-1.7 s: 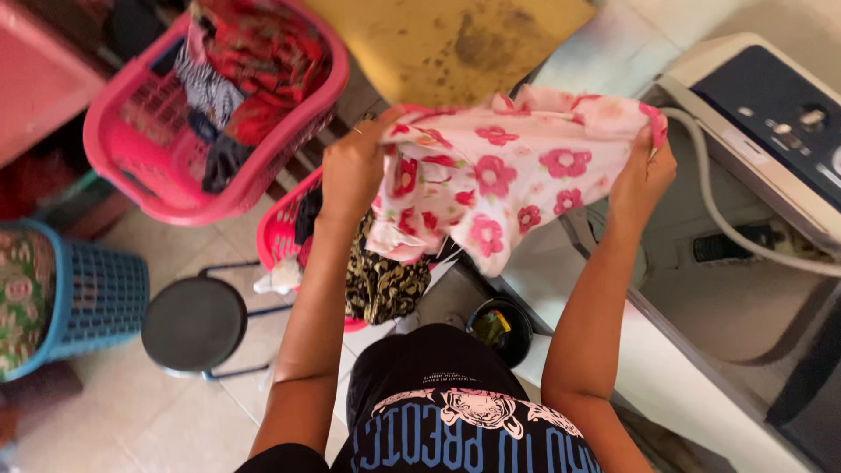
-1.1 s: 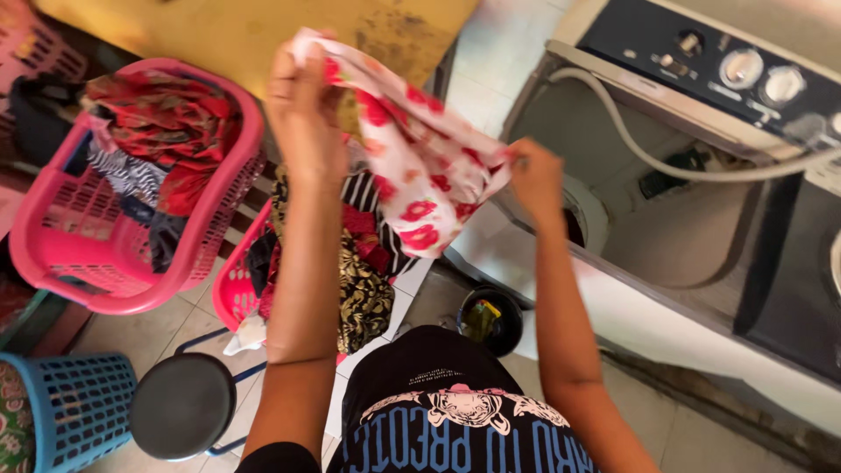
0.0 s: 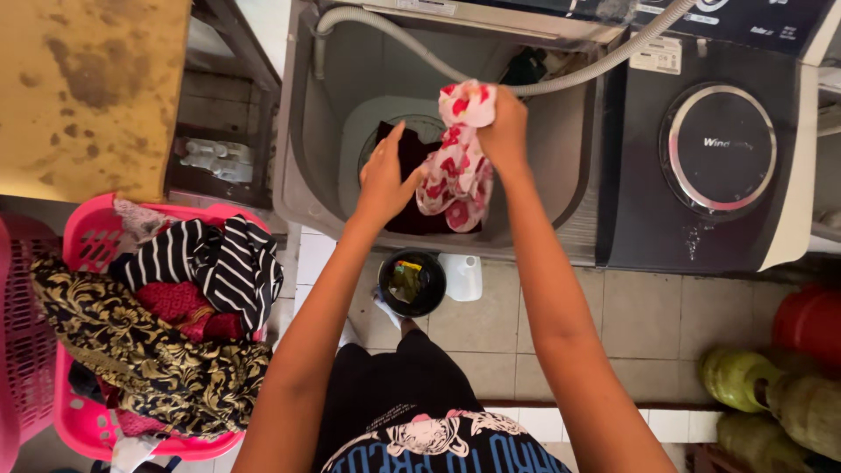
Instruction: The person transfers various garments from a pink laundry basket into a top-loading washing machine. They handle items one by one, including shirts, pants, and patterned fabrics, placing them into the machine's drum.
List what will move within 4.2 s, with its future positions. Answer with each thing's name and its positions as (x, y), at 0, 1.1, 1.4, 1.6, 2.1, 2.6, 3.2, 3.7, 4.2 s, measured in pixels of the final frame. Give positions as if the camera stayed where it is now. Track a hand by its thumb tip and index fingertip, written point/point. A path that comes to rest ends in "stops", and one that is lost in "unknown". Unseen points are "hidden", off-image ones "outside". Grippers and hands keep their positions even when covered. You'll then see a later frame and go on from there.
white and pink floral garment: (457, 160) (397, 189) (397, 189) (397, 189) hidden hidden hidden hidden hidden
black and gold patterned garment: (158, 361) (124, 334) (142, 319) (215, 234) (391, 199) (525, 146) (436, 179) stops
maroon patterned garment: (184, 309) (184, 309) (184, 309) (184, 309) (184, 309) (184, 309) (184, 309) (184, 309) (147, 379)
left hand: (428, 171)/(400, 122) (156, 310)/(135, 315) (232, 394)/(223, 368) (104, 310)/(51, 297) (316, 175)/(252, 122) (532, 172)/(556, 115) (464, 182)/(448, 138) (308, 281)/(289, 260) (188, 333)/(179, 333)
right hand: (481, 108)/(478, 91) (237, 315)/(215, 283) (182, 241)/(173, 238) (262, 239)/(247, 209) (489, 250)/(524, 211) (600, 104)/(686, 65) (473, 160)/(473, 121) (339, 233)/(332, 207) (243, 334)/(221, 293)

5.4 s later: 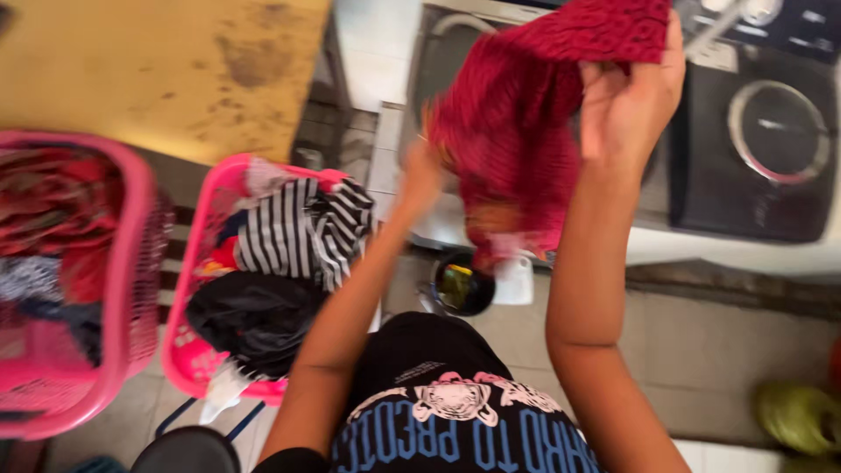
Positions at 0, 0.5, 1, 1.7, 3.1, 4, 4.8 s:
maroon patterned garment: (519, 131) (502, 171) (529, 77) (494, 135) (523, 153) stops
black ribbed garment: (252, 319) (252, 319) (252, 319) (252, 319) (254, 283) (312, 180) (486, 110)
left hand: (459, 167)/(452, 116) (516, 85)/(512, 80) outside (558, 98)/(574, 79) (282, 266)/(272, 266) (263, 152)/(276, 131) outside
right hand: (645, 40)/(656, 14) (544, 117)/(550, 43) outside (538, 116)/(538, 97) (354, 260)/(338, 240) (435, 148)/(400, 132) (563, 85)/(597, 38)

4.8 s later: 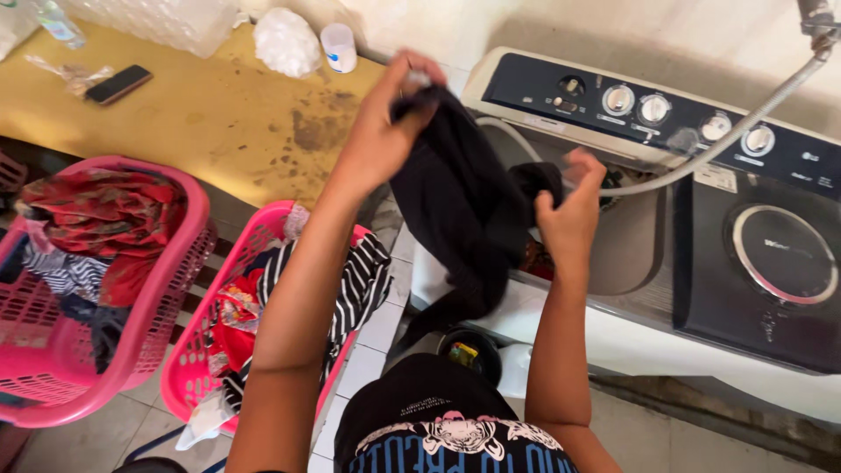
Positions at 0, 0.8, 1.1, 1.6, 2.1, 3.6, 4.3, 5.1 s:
black ribbed garment: (463, 197) (550, 128) (531, 130) (501, 142) (526, 187) (497, 223) (497, 223) hidden
black and white striped garment: (348, 282) (348, 282) (348, 282) (348, 282) (348, 282) (296, 278) (306, 220) (425, 196)
left hand: (436, 114)/(443, 84) (550, 128)/(544, 61) (537, 65)/(530, 34) (492, 61)/(474, 40) (499, 210)/(498, 161) (321, 342)/(289, 326) (290, 227)/(275, 201) (342, 160)/(330, 127)
right hand: (538, 194)/(564, 164) (614, 122)/(619, 105) (478, 214)/(477, 194) (476, 250)/(464, 240) (584, 157)/(586, 121) (330, 277)/(340, 275) (371, 210)/(389, 144) (495, 158)/(513, 128)

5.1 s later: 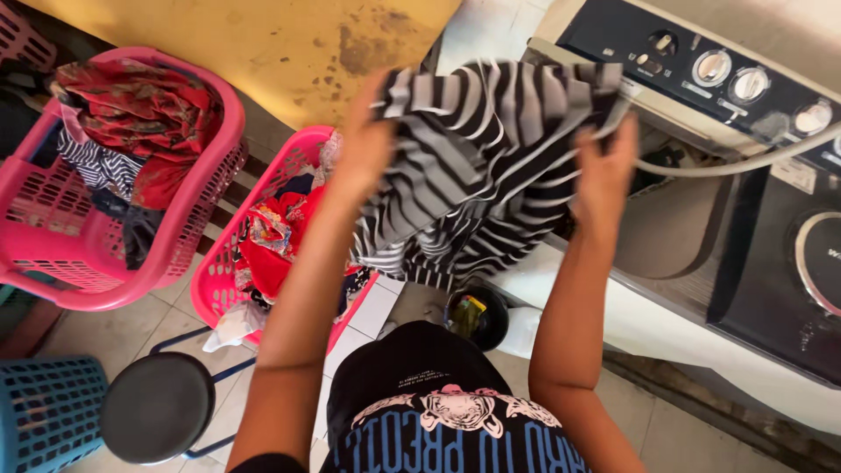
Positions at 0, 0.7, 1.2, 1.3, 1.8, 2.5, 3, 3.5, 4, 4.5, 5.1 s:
black and white striped garment: (480, 164) (619, 115) (571, 169) (549, 194) (549, 194) (549, 194) (549, 194) (549, 194) (549, 194) (549, 194) hidden
bright red garment with floral trim: (276, 243) (276, 243) (276, 243) (276, 243) (276, 243) (309, 223) (411, 219) (434, 184) (613, 166) (661, 162) (571, 211)
left hand: (399, 112)/(392, 74) (545, 142)/(545, 109) (549, 186)/(537, 149) (545, 188)/(536, 149) (350, 254)/(332, 234) (326, 222)/(307, 213) (387, 230)/(363, 199) (437, 178)/(451, 154) (512, 155)/(510, 105) (601, 120)/(586, 79) (389, 219)/(372, 197)
right hand: (564, 135)/(591, 104) (762, 93)/(815, 43) (631, 156)/(637, 154) (600, 181)/(603, 179) (403, 230)/(399, 218) (368, 271)/(376, 218) (450, 194)/(452, 168) (512, 188)/(545, 147) (749, 112)/(770, 88) (735, 141)/(766, 137) (470, 180)/(467, 157)

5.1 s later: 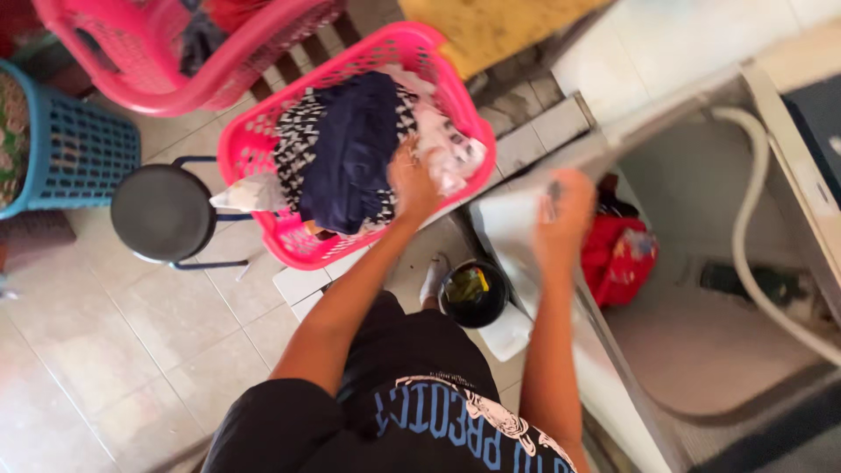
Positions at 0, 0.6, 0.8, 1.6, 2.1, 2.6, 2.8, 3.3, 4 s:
navy blue garment: (352, 151) (312, 140) (324, 154) (559, 232) (559, 280) (666, 317) outside (749, 294) hidden
left hand: (440, 184)/(437, 152) (395, 177)/(395, 164) (402, 197)/(391, 140) (506, 262)/(500, 223) (430, 100)/(436, 104) (684, 276)/(779, 262) (762, 411)/outside (675, 282)/(704, 248) (371, 209)/(355, 187)
right hand: (544, 206)/(558, 183) (398, 196)/(417, 171) (437, 172)/(443, 153) (691, 310)/(675, 270) outside (690, 327)/(823, 320) outside (770, 315)/(799, 307) (427, 206)/(434, 187)

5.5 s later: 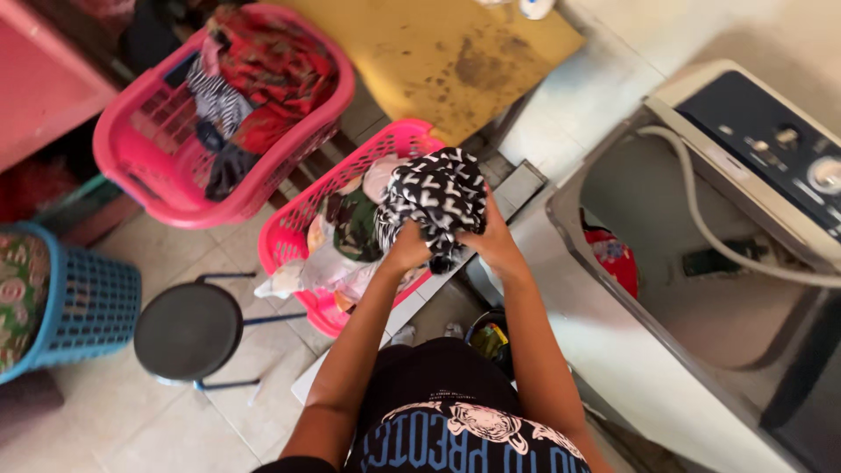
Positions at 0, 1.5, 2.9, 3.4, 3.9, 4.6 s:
black and white geometric print garment: (434, 200) (738, 172) (585, 253) stops
green camouflage garment: (352, 223) (352, 223) (352, 223) (367, 219) (367, 209) (389, 177)
left hand: (436, 238)/(432, 215) (810, 225)/outside (371, 271)/(348, 253) (333, 231)/(332, 231) (308, 232)/(301, 230) (271, 193)/(281, 171)
right hand: (456, 231)/(473, 185) (773, 206)/(815, 195) (379, 262)/(371, 239) (382, 267)/(380, 239) (368, 230)/(380, 232) (475, 95)/(480, 109)

